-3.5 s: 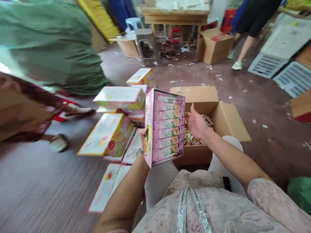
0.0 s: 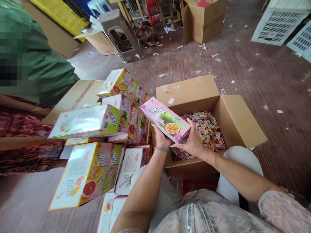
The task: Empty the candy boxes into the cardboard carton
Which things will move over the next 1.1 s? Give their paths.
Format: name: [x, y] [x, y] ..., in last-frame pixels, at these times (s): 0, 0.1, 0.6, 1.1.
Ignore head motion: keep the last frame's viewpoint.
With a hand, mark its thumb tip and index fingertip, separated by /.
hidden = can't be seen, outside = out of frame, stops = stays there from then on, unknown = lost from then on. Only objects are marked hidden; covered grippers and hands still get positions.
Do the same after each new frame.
pink passion fruit candy box: [165, 120] [173, 115] [185, 115] [176, 117]
left hand: [153, 121]/[164, 116] [150, 119]/[160, 116] [157, 115]/[159, 109] [145, 118]/[149, 111]
right hand: [170, 147]/[185, 116] [179, 136]/[192, 111] [204, 114]/[204, 98] [194, 127]/[200, 104]

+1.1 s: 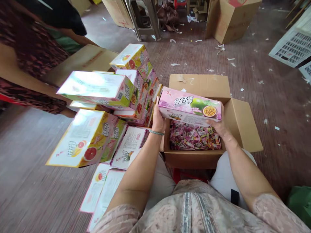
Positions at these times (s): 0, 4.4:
left hand: [159, 100]/[163, 95] [176, 138]/[175, 144]
right hand: [207, 119]/[215, 100] [208, 162]/[208, 165]

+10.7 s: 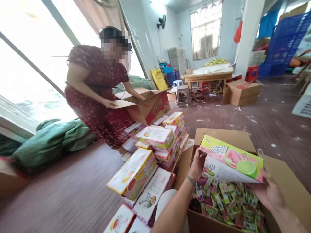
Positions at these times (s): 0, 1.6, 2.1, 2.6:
green and pink guava candy box: [231, 162] [228, 162] [224, 167] [216, 170]
left hand: [196, 148]/[205, 146] [208, 158]/[206, 151] unknown
right hand: [256, 168]/[247, 159] [251, 161]/[245, 160] [243, 165]/[233, 167] [233, 178]/[240, 160]

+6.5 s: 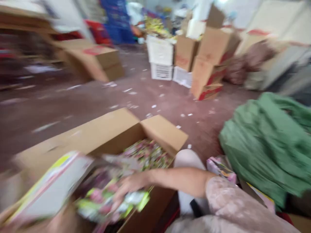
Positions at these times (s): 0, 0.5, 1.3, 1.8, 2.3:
green and pink guava candy box: hidden [65, 183] [112, 179] [117, 178] [125, 172]

